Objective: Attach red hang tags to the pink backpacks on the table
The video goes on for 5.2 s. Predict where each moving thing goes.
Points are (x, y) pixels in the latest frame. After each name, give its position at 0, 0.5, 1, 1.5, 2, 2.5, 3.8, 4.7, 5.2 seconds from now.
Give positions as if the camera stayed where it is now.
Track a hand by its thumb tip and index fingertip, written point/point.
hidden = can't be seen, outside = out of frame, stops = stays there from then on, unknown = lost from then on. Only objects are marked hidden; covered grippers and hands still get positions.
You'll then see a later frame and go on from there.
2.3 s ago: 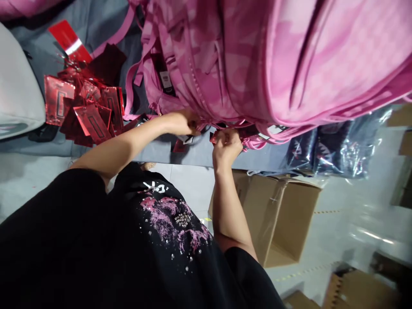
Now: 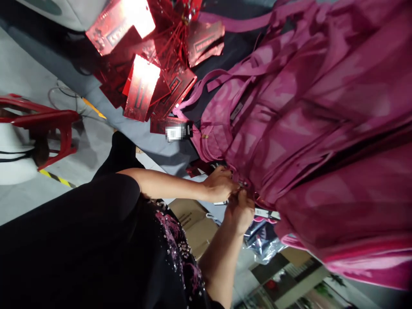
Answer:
left hand: (236, 192)/(231, 194) (239, 189)/(235, 189) (234, 185)/(231, 187) (233, 183)/(231, 184) (233, 183)/(229, 183) (226, 184)/(226, 189) (237, 183)/(232, 187) (235, 185)/(231, 182) (233, 184)/(231, 185)
right hand: (241, 189)/(239, 192) (241, 187)/(243, 188) (239, 184)/(237, 188) (240, 185)/(236, 187) (235, 186)/(236, 189) (237, 187)/(238, 189) (241, 184)/(239, 185) (239, 182)/(238, 183) (239, 180)/(238, 182)

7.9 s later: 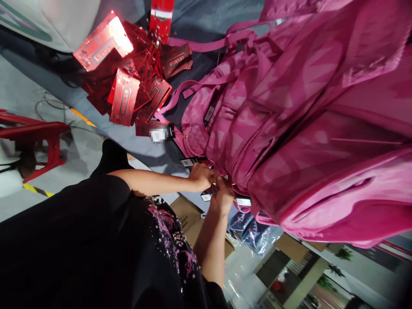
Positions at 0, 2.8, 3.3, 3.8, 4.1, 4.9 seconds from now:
red and black barcode hang tag: (207, 196) (201, 164) stops

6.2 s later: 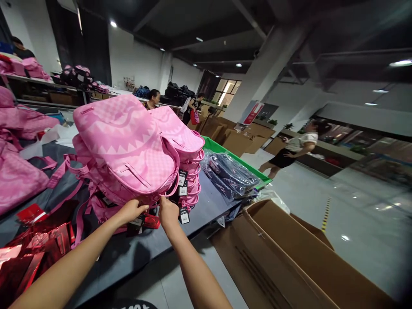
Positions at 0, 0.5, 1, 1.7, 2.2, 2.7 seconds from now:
red and black barcode hang tag: (136, 223) (142, 223) (140, 222) (142, 224) (164, 215) hidden
left hand: (147, 206)/(148, 206) (138, 204)/(139, 203) (145, 209)/(148, 208) (149, 205)/(152, 207) (154, 207)/(157, 205) (150, 202)/(154, 205)
right hand: (162, 204)/(160, 201) (156, 207)/(155, 208) (156, 203)/(159, 206) (152, 199)/(154, 202) stops

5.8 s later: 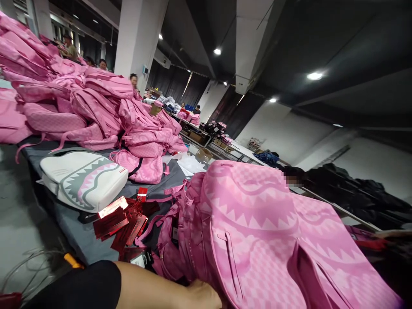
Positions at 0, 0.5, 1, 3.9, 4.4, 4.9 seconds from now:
red and black barcode hang tag: hidden outside outside (188, 238) stops
pink shark-mouth backpack: (254, 236) (254, 236) (254, 236) hidden (265, 232) (265, 200)

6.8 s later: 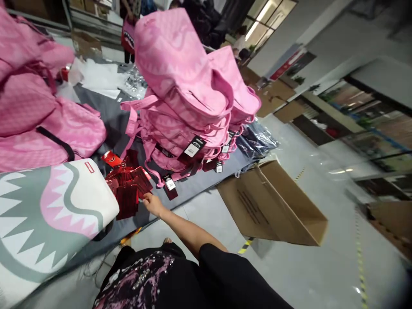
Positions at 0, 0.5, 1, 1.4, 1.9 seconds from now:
white shark-mouth backpack: hidden hidden (253, 205) (264, 180) hidden
right hand: (143, 202)/(140, 199) (197, 234)/(193, 232) (286, 244)/(270, 242) (291, 211)/(276, 210) unknown

